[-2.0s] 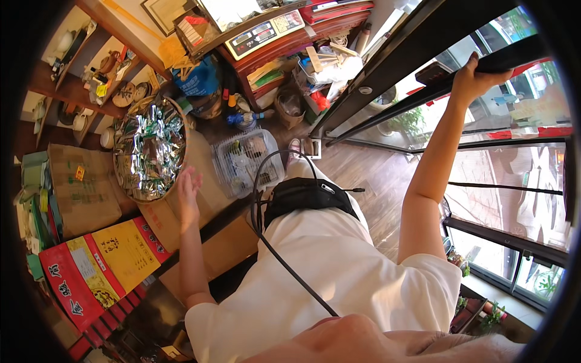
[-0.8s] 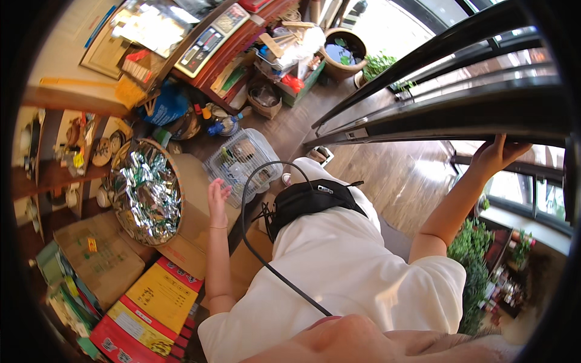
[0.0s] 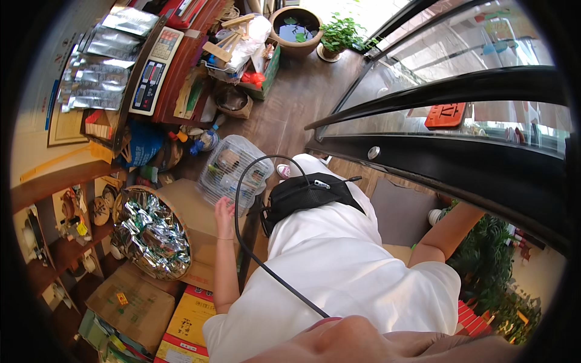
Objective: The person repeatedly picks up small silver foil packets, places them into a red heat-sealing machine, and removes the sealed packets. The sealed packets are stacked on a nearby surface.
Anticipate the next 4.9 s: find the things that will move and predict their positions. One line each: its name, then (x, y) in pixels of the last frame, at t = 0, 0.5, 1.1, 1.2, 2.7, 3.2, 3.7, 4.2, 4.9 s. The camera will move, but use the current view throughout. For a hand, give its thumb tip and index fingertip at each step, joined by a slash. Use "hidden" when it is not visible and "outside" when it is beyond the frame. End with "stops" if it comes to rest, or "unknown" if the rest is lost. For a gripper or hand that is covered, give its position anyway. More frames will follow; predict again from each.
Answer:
black-framed glass door: (427, 109) (442, 124) (443, 101) (443, 101) (443, 101) (443, 101) (443, 101) hidden hidden
left hand: (222, 200)/(225, 196) (225, 179)/(228, 176) (228, 169)/(232, 167) (228, 169)/(232, 166) (251, 206)/(255, 204) (254, 201)/(259, 200) (208, 182)/(213, 180) (132, 183)/(134, 184) (107, 146)/(112, 145)
right hand: (524, 178)/(535, 166) (527, 208)/(542, 198) (480, 268)/(508, 282) (472, 269)/(500, 285) outside unknown

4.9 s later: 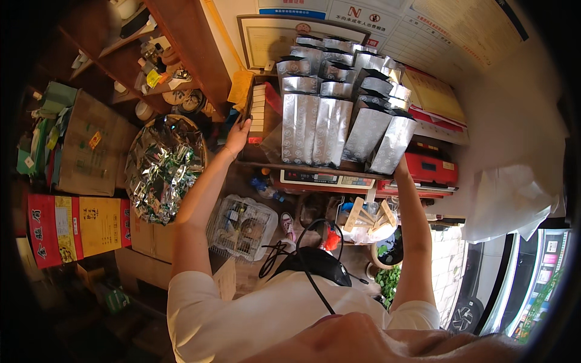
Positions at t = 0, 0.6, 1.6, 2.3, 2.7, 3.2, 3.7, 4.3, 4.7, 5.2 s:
wooden tray of foil packets: (329, 118) (302, 133) (258, 148) (265, 151) (274, 151) (281, 144) (277, 143) (283, 139) (288, 139) (285, 144)
left hand: (249, 120)/(251, 121) (206, 152)/(210, 154) (179, 182)/(179, 177) (182, 185)/(184, 184) (187, 184)/(191, 184) (189, 176)/(196, 181) (188, 178)/(195, 182) (191, 177)/(199, 184) (195, 172)/(199, 175) (203, 160)/(211, 165)
right hand: (393, 144)/(385, 139) (362, 159)/(362, 152) (326, 87)/(323, 81) (318, 84)/(317, 81) (323, 86)/(322, 82) (326, 89)/(325, 85) (324, 84)/(323, 81) (328, 82)/(328, 78) (348, 84)/(348, 80) (373, 166)/(364, 160)

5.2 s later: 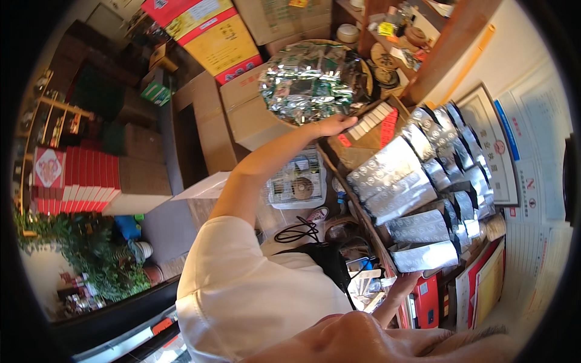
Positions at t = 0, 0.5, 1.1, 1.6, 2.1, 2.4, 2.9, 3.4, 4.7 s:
wooden tray of foil packets: (409, 186) (410, 182) (421, 195) (424, 193) (423, 195) (425, 192) stops
silver foil packet: (425, 257) (425, 257) (425, 257) (425, 257) (425, 257) (425, 257) (433, 268) (425, 288) (345, 253)
left hand: (357, 118)/(352, 126) (357, 117)/(353, 123) (382, 124)/(380, 131) (384, 125)/(382, 130) (381, 119)/(382, 130) (381, 121)/(382, 126) (386, 131)/(389, 113) (379, 251)/(397, 226) (334, 253)/(344, 217)
right hand: (420, 270)/(420, 259) (416, 261)/(417, 251) (416, 278)/(421, 270) (421, 274)/(426, 266) (414, 294)/(418, 286) (398, 316)/(404, 311) (442, 272)/(456, 274) (436, 283)/(440, 285) (370, 260)/(375, 263)

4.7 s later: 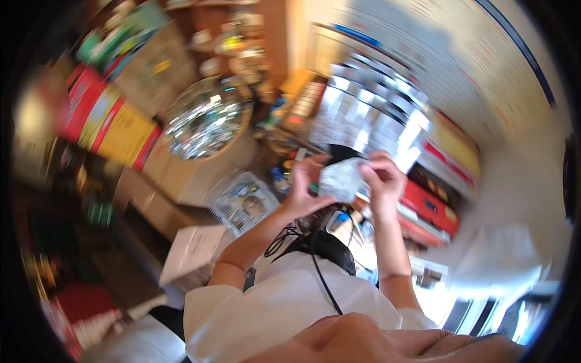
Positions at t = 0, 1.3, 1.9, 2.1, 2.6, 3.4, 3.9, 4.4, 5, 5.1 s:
silver foil packet: (342, 179) (412, 236) (415, 246) (399, 248) (395, 244) (394, 244) (394, 243) (393, 231) (390, 241) (389, 242)
left hand: (335, 196)/(320, 165) (406, 229)/(407, 225) (408, 248)/(416, 228) (388, 256)/(395, 241) (394, 239)/(392, 239) (392, 233)/(389, 238) (393, 235)/(390, 238) (382, 225)/(381, 227) unknown
right hand: (362, 171)/(367, 169) (406, 239)/(414, 232) (420, 242)/(416, 239) (410, 240)/(405, 241) (405, 224)/(401, 227) (398, 230)/(401, 221) (435, 205)/(442, 200) (390, 228)/(397, 220) (389, 217)/(397, 210) (388, 216)/(397, 210)

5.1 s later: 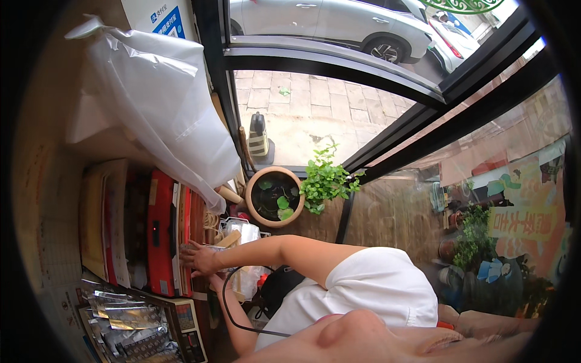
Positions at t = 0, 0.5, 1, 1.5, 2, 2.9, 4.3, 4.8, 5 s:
red heat-sealing machine: (165, 233) (165, 233) (167, 238) (164, 241) stops
right hand: (192, 277)/(181, 263) (196, 265)/(189, 258) (148, 233)/(135, 226) (198, 255)/(186, 257) (194, 256)/(187, 256) (195, 240)/(193, 228) (148, 235)/(133, 227) (154, 239)/(139, 230) (155, 238)/(140, 230)

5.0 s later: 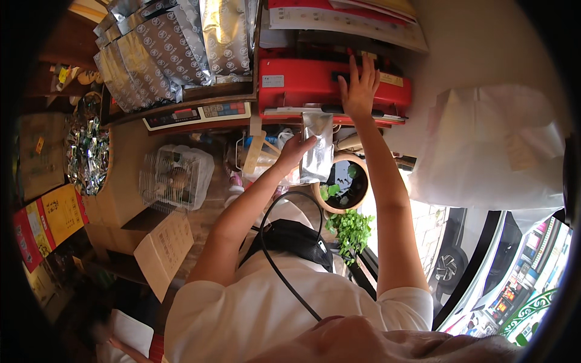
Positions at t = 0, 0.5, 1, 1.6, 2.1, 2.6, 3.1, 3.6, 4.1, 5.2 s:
silver foil packet: (316, 147) (316, 147) (314, 145) (314, 142) (314, 144) (315, 144) (317, 149) (303, 164) (235, 170) (174, 212)
left hand: (314, 138)/(316, 136) (313, 140)/(312, 138) (313, 144)/(314, 136) (313, 147)/(311, 133) (314, 150)/(312, 135) (315, 148)/(313, 138) (316, 148)/(316, 143) (290, 169)/(289, 144) (219, 174)/(210, 165) (186, 229)/(162, 218)

